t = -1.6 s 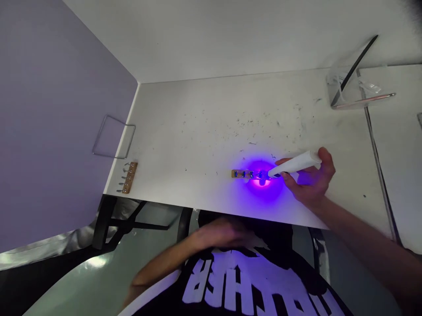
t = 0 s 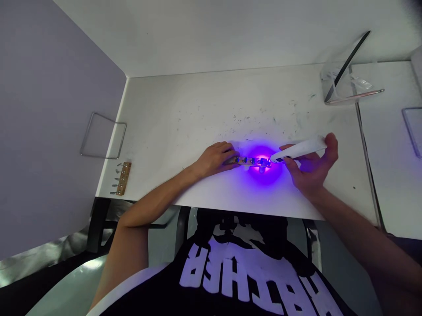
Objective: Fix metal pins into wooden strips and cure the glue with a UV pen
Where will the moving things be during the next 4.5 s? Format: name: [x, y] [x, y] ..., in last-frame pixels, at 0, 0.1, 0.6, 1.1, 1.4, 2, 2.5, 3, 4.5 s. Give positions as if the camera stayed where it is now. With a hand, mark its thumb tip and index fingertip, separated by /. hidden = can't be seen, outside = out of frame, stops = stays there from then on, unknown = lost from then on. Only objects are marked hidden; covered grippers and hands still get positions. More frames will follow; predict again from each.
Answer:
white UV pen: [299, 150] [299, 149] [300, 150] [297, 152] [292, 156] stops
right hand: [279, 165]/[329, 139] [278, 165]/[329, 139] [280, 165]/[331, 138] [277, 164]/[325, 142] [273, 169]/[318, 147] [273, 168]/[318, 146] [271, 171]/[324, 147] [270, 174]/[322, 147] [271, 175]/[320, 147]

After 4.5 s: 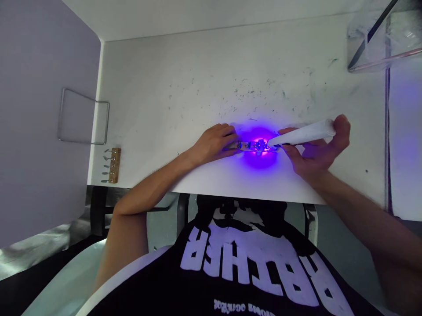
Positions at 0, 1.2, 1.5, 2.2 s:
white UV pen: [302, 134] [305, 135] [305, 135] [317, 132]
right hand: [274, 159]/[341, 124] [276, 159]/[344, 128] [279, 159]/[344, 126] [284, 155]/[365, 124]

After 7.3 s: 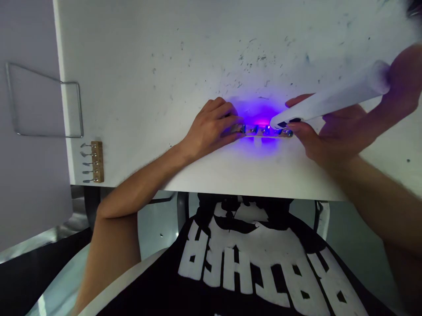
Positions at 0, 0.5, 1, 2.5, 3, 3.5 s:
white UV pen: [330, 100] [326, 107] [324, 112] [316, 114] [310, 116] [312, 116]
left hand: [244, 136]/[241, 125] [247, 140]/[244, 127] [249, 146]/[246, 133] stops

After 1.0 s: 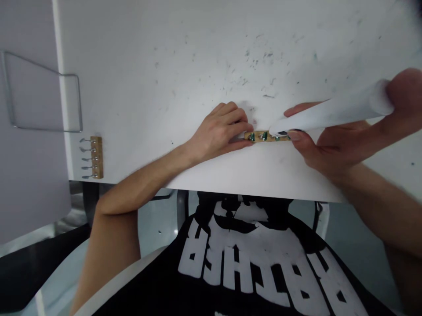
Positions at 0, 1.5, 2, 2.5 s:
white UV pen: [331, 112] [323, 114] [318, 116] [319, 115]
right hand: [285, 137]/[314, 95] [278, 136]/[299, 113] [275, 142]/[299, 120] [279, 143]/[302, 113]

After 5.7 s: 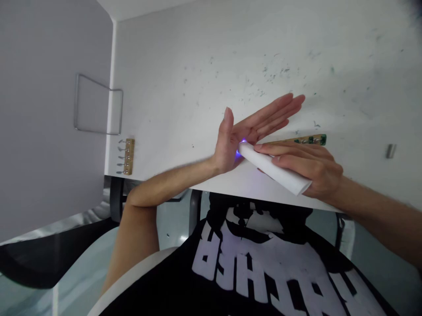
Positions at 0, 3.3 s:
white UV pen: [275, 169] [354, 126]
left hand: [231, 107]/[301, 94] [268, 145]/[267, 139]
right hand: [267, 170]/[270, 167] [309, 149]/[328, 127]

